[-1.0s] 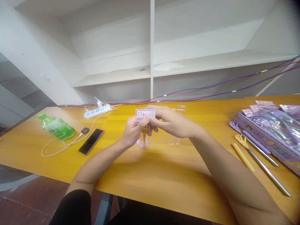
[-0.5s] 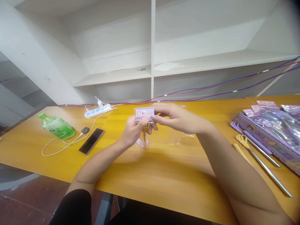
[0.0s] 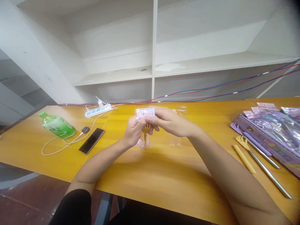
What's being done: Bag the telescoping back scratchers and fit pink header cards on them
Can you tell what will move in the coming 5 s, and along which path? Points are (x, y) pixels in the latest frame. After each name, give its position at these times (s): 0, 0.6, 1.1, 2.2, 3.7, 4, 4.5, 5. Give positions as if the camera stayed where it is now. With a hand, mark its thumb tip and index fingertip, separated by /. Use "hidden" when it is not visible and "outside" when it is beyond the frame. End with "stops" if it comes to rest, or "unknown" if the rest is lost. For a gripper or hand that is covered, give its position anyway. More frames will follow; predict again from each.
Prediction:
bagged yellow back scratcher with pink header card: (146, 128) (146, 128) (140, 120) outside stops
telescoping back scratcher with yellow claw: (261, 164) (261, 164) (261, 164) (261, 164) (171, 104) (183, 98) (212, 93) (216, 93)
yellow handle grip: (245, 159) (245, 159) (245, 159) (245, 159) (165, 140) (162, 136) (158, 131) (155, 131)
left hand: (149, 115)/(155, 129) (143, 116)/(154, 130) (141, 108)/(144, 107) (113, 100)/(114, 98) (176, 144)/(167, 142) (174, 140)/(158, 141) (165, 139)/(154, 137) (161, 138)/(150, 136)
right hand: (144, 118)/(150, 127) (148, 119)/(156, 128) (143, 138)/(145, 138) unknown

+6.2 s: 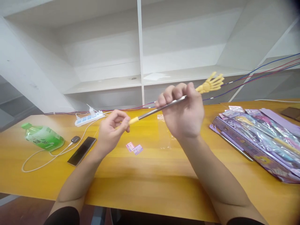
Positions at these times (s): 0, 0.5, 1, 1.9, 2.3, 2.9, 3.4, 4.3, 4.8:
telescoping back scratcher with yellow claw: (178, 101) (163, 103) (162, 106) (158, 116) (155, 117) (152, 119) (152, 114) (142, 113) (140, 115)
yellow handle grip: (128, 123) (109, 121) (105, 126) (122, 128) (120, 129) (116, 129) (119, 126) hidden hidden
left hand: (130, 118)/(127, 121) (112, 113)/(110, 118) (107, 114)/(105, 118) (121, 119)/(119, 126) (120, 119)/(118, 126) (117, 119)/(115, 125) (122, 121)/(119, 124) (125, 122)/(127, 121) (126, 119)/(122, 120)
right hand: (200, 74)/(182, 99) (179, 82)/(177, 94) (189, 82)/(189, 101) (171, 99)/(175, 114) (167, 100)/(171, 115) (162, 104)/(166, 116) (157, 98)/(166, 112) (147, 115)/(143, 110) (145, 112)/(145, 115)

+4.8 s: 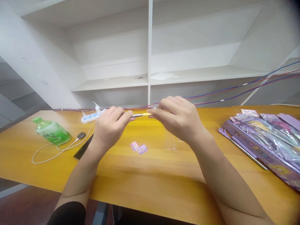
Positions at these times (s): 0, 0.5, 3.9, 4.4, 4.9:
telescoping back scratcher with yellow claw: (149, 114) (158, 101) (191, 84) (194, 84) (184, 85)
left hand: (133, 117)/(129, 118) (116, 106)/(114, 106) (71, 98)/(67, 107) (69, 102)/(63, 108) (69, 104)/(63, 111)
right hand: (154, 111)/(153, 114) (177, 97)/(173, 98) unknown

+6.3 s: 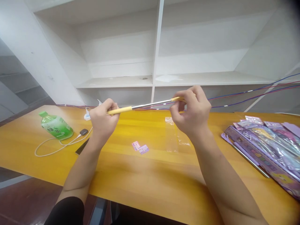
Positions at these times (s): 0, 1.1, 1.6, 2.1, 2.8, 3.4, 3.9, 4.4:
telescoping back scratcher with yellow claw: (165, 101) (155, 112) (157, 111) (161, 107) (170, 98) (167, 100) (170, 97) (188, 89)
yellow handle grip: (118, 111) (121, 116) (124, 116) (129, 111) (119, 106) (117, 106) (116, 105) (102, 101)
left hand: (115, 107)/(111, 114) (120, 110)/(114, 119) (122, 111)/(118, 119) (132, 115)/(123, 116) (122, 110)/(109, 114) (119, 110)/(108, 113) (119, 109)/(107, 111) (106, 105)/(96, 107)
right hand: (179, 103)/(174, 100) (163, 112)/(152, 113) (162, 111)/(156, 110) (169, 103)/(164, 107) (193, 92)/(189, 96) (196, 92)/(191, 97) (201, 91)/(197, 95) (240, 79)/(239, 83)

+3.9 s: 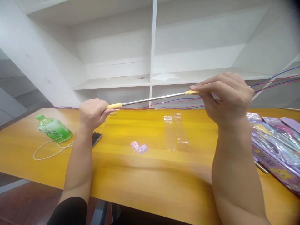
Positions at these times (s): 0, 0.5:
telescoping back scratcher with yellow claw: (165, 96) (183, 88)
yellow handle grip: (112, 106) (98, 102)
left hand: (114, 110)/(103, 113) (102, 106)/(92, 109)
right hand: (196, 89)/(192, 93) (235, 76)/(234, 79)

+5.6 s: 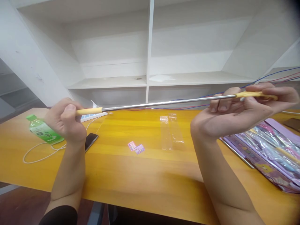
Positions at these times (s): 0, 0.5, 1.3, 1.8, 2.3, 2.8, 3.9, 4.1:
telescoping back scratcher with yellow claw: (188, 101) (194, 103) (180, 114) (176, 117) (176, 119) (173, 125) (165, 114) (171, 100)
yellow handle grip: (87, 111) (92, 111) (135, 124) (129, 123) (129, 124) (136, 128) (132, 121) (136, 116)
left hand: (75, 110)/(83, 113) (81, 109)/(88, 114) (127, 126)/(132, 129) (119, 122)/(124, 127) (118, 123)/(124, 127) (127, 126)/(131, 132) (124, 121)/(129, 125) (129, 120)/(134, 122)

